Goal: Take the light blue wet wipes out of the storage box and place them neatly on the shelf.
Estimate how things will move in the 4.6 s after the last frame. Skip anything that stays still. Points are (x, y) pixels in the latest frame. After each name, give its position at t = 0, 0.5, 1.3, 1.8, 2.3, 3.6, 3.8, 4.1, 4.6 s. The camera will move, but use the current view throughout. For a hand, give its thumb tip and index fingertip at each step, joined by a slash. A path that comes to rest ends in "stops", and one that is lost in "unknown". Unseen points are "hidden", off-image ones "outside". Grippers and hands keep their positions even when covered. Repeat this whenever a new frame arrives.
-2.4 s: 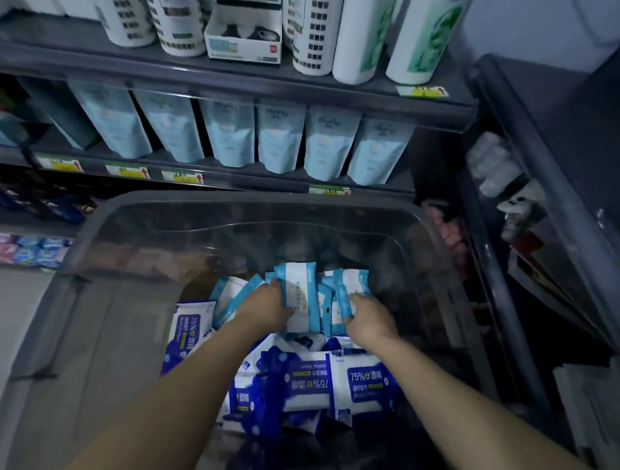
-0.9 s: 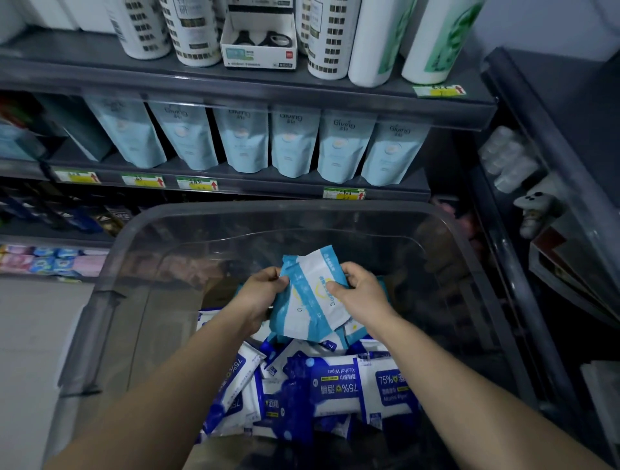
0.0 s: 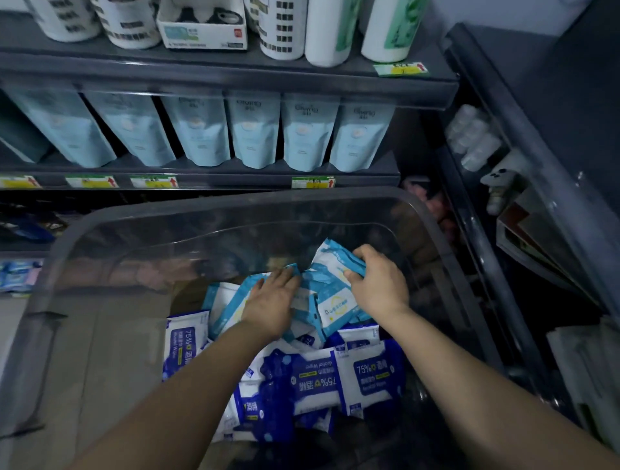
light blue wet wipe packs: (335, 284) (349, 278) (358, 248) (352, 286) (455, 384) hidden hidden hidden hidden
light blue wet wipe packs: (291, 302) (298, 293) (316, 295) (284, 302) (332, 329) hidden hidden hidden hidden
left hand: (287, 304)/(298, 270) (295, 291)/(296, 278) (337, 309)/(346, 297) (277, 316)/(275, 292) (329, 346)/(343, 325) unknown
right hand: (348, 267)/(354, 252) (359, 260)/(365, 249) (367, 250)/(374, 235) (356, 272)/(362, 255) (447, 367)/(468, 343) unknown

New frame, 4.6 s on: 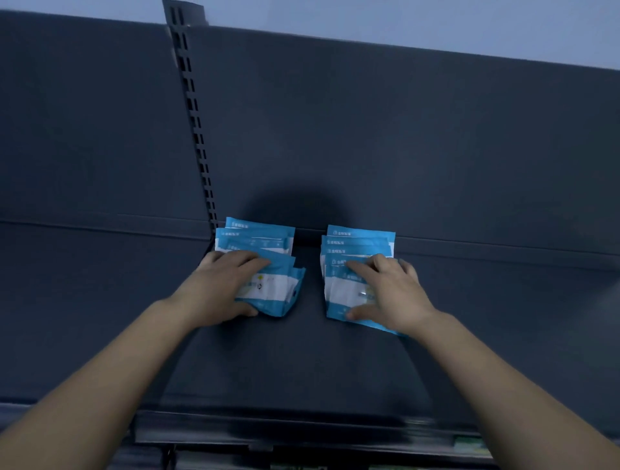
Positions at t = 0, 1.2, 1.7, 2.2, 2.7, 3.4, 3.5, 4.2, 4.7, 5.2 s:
light blue wet wipe packs: (356, 291) (381, 317) (381, 317) hidden hidden hidden hidden hidden hidden hidden
light blue wet wipe packs: (265, 286) (256, 297) (256, 297) hidden hidden hidden hidden hidden hidden hidden
left hand: (262, 305)/(270, 250) (202, 345)/(185, 295) outside unknown
right hand: (343, 309)/(345, 256) (291, 332)/(287, 283) outside unknown

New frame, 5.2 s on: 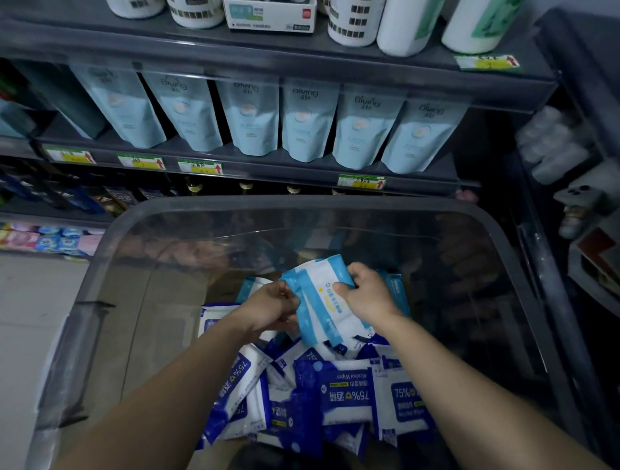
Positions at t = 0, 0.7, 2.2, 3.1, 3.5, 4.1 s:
light blue wet wipe packs: (325, 299) (304, 300) (334, 302) (378, 321) (442, 435) outside
light blue wet wipe packs: (254, 288) (254, 288) (284, 299) (300, 307) (339, 381) outside
left hand: (296, 301)/(296, 299) (285, 312)/(292, 300) (278, 317)/(267, 297) (300, 323)/(303, 284) (341, 395)/(345, 335) outside/(506, 437)
right hand: (333, 283)/(338, 282) (320, 290)/(333, 320) (338, 301)/(345, 282) (366, 310)/(368, 284) (411, 401)/(410, 363) outside

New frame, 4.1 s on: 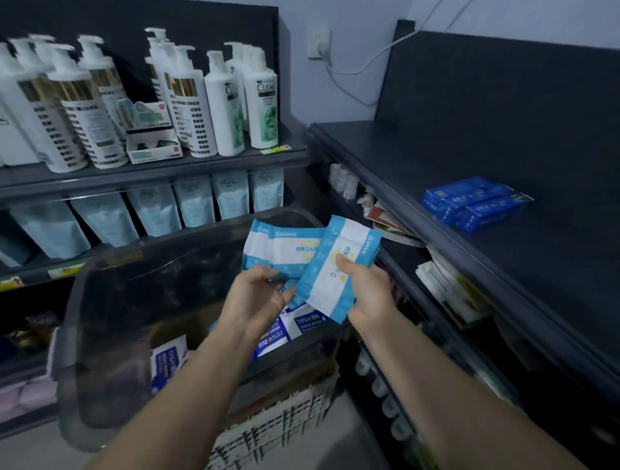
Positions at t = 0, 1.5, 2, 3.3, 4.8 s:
light blue wet wipe packs: (282, 250) outside outside outside hidden
left hand: (284, 272)/(289, 250) outside outside (568, 467)/(556, 438) (246, 312)/(245, 295)

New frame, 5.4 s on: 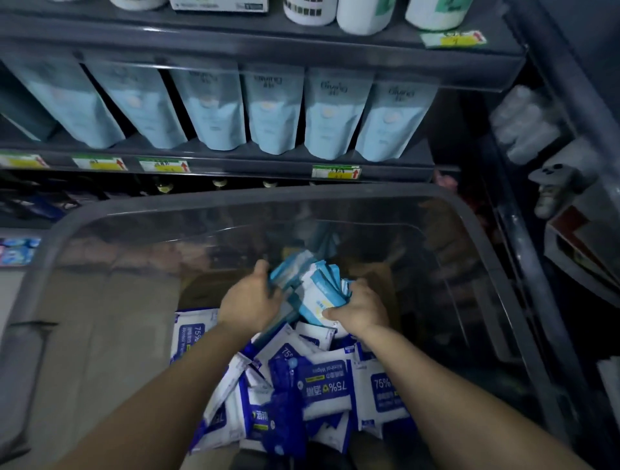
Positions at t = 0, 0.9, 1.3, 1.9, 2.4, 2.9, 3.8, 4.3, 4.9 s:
light blue wet wipe packs: (321, 293) (334, 292) (320, 292) (292, 294) (325, 271) (292, 293) (324, 290) (527, 338) hidden
light blue wet wipe packs: (289, 281) (266, 305) (234, 296) (256, 292) (256, 328) (259, 357) (263, 308) (420, 327) hidden
left hand: (279, 283)/(268, 271) (266, 320)/(258, 316) (238, 312)/(248, 299) (237, 297)/(240, 285) (241, 334)/(252, 301) (239, 353)/(253, 341) (258, 313)/(263, 287) (398, 329)/(408, 308) unknown
right hand: (322, 313)/(347, 290) (345, 291)/(352, 276) (318, 291)/(319, 277) (292, 298)/(300, 275) (335, 263)/(335, 254) (292, 293)/(292, 275) (324, 289)/(327, 261) (523, 342)/(544, 322) unknown

